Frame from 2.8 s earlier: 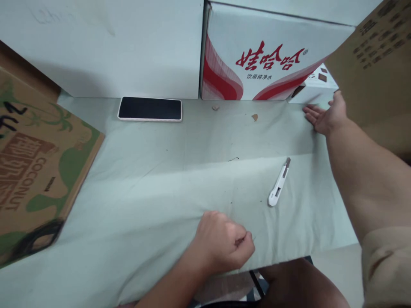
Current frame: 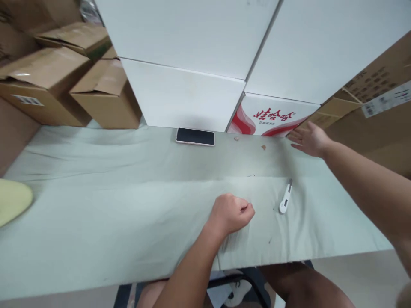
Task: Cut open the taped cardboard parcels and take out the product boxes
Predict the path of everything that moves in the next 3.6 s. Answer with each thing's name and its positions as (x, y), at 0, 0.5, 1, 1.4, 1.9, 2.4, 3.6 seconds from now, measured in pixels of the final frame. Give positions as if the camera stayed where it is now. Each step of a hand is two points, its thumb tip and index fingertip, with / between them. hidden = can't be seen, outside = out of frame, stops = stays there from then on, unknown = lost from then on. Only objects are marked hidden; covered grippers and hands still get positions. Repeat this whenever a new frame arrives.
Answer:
narrow brown cardboard parcel: (109, 96) (109, 96) (108, 101) (151, 164) (249, 205) (254, 207) (298, 255)
left hand: (248, 208)/(238, 219) (230, 212)/(216, 227) (202, 209)/(179, 221) (97, 235)/(95, 247) (215, 202)/(217, 177) (229, 214)/(213, 188) (254, 252)/(241, 218)
right hand: (305, 123)/(292, 132) (143, 147)/(138, 136) (104, 115)/(111, 100) (194, 184)/(180, 168) (280, 219)/(290, 202) (286, 224)/(279, 203) unknown

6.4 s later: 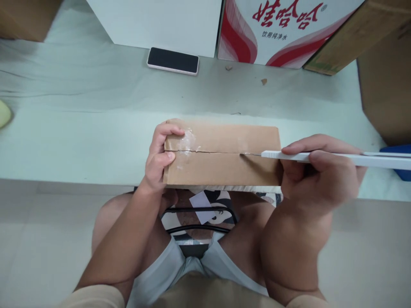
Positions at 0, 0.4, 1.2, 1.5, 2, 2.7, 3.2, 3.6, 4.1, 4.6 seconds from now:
white utility knife: (334, 158) (331, 155) (319, 157) (322, 156) (338, 155) (337, 155) (361, 153) (281, 139) hidden hidden
left hand: (176, 158)/(180, 138) (176, 158)/(180, 138) (177, 159)/(179, 141) (177, 159)/(180, 141) (172, 163)/(180, 138) (179, 159)/(182, 137) (164, 157)/(175, 131) (177, 154)/(154, 133) (142, 154)/(185, 158) (144, 159)/(164, 146)
right hand: (295, 145)/(280, 156) (296, 137)/(281, 152) (292, 140)/(281, 155) (292, 138)/(278, 155) (310, 139)/(301, 156) (304, 137)/(292, 155) (363, 135)/(340, 147) (273, 146)/(273, 135) (311, 160)/(261, 159) (303, 172)/(266, 163)

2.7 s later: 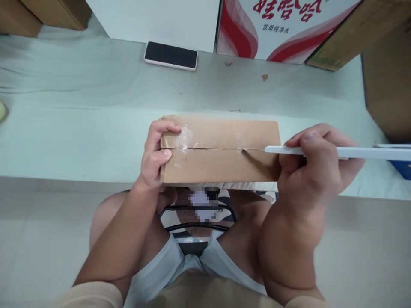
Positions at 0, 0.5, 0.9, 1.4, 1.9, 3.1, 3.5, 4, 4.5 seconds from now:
narrow brown cardboard parcel: (220, 151) (221, 150) (220, 150) (221, 156) (211, 148) (182, 124) (46, 75) stops
white utility knife: (337, 152) (361, 150) (278, 136) hidden hidden (266, 143) stops
yellow cream puff snack box: hidden hidden (216, 145) (216, 145) (216, 145) hidden hidden (254, 109) (242, 91)
left hand: (174, 156)/(178, 134) (158, 154)/(171, 128) (172, 152)/(148, 130) (133, 151)/(180, 156) (127, 156)/(149, 141) unknown
right hand: (303, 134)/(290, 152) (365, 131)/(340, 144) (272, 143)/(272, 132) (310, 157)/(259, 156) (301, 170)/(263, 160) (218, 145)/(230, 127) (206, 151)/(192, 122) (270, 134)/(290, 110) (240, 122)/(262, 101)

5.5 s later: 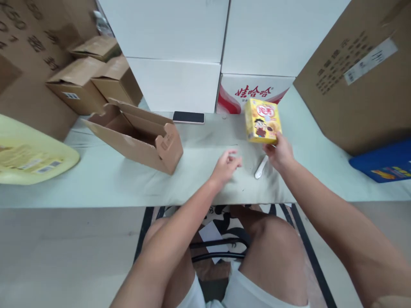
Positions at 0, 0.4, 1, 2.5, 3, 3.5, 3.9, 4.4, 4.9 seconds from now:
narrow brown cardboard parcel: (138, 137) (138, 137) (138, 137) (327, 130) (316, 122) (295, 98) (283, 104) stops
yellow cream puff snack box: (263, 121) (292, 130) (281, 108) (277, 109) (277, 109) hidden hidden hidden hidden
left hand: (241, 157)/(239, 155) (240, 175)/(239, 179) (240, 179)/(238, 182) (228, 183)/(217, 183) (236, 180)/(227, 181) (231, 172)/(223, 174) (223, 168)/(213, 171) (196, 170)/(189, 172) unknown
right hand: (276, 128)/(272, 134) (292, 137)/(305, 137) (284, 116)/(286, 113) (355, 162)/(356, 148) (346, 142)/(347, 135) (313, 96)/(301, 103) (248, 109)/(243, 117) (121, 108)/(118, 98) (113, 97)/(115, 85)

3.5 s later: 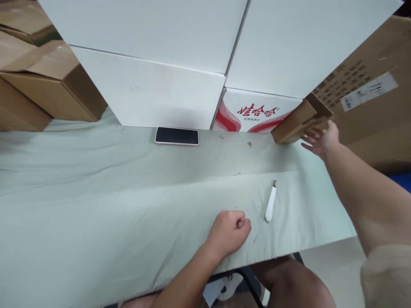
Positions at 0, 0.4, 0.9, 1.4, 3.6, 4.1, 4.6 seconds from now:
narrow brown cardboard parcel: (302, 121) (293, 123) stops
white utility knife: (271, 202) (271, 202) hidden hidden (300, 297) hidden hidden
brown cardboard parcel with three tape strips: (59, 83) (59, 83) (59, 83) (66, 88) (235, 233) (236, 233) (232, 231)
left hand: (244, 222)/(235, 230) (236, 222)/(224, 232) (200, 233)/(190, 243) unknown
right hand: (324, 123)/(307, 128) (256, 133)/(248, 140) (67, 127)/(61, 108) (52, 106)/(56, 85) outside unknown

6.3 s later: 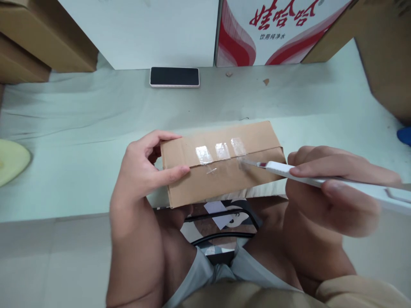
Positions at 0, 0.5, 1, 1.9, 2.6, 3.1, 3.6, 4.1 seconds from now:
white utility knife: (337, 185) (345, 158) hidden hidden hidden hidden hidden (255, 128)
brown cardboard parcel with three tape strips: (222, 163) (222, 163) (223, 161) (243, 158) (212, 180) (213, 181) (197, 156) (65, 117)
pink illustrated product box: hidden hidden (213, 156) (213, 156) (222, 162) (220, 157) hidden (271, 161)
left hand: (193, 170)/(181, 144) (188, 160)/(177, 142) (173, 134)/(152, 160) (182, 158)/(171, 162) (193, 192)/(185, 183) (186, 176)/(179, 175) (152, 157)/(154, 151) outside
right hand: (316, 171)/(291, 181) (366, 155)/(330, 153) unknown

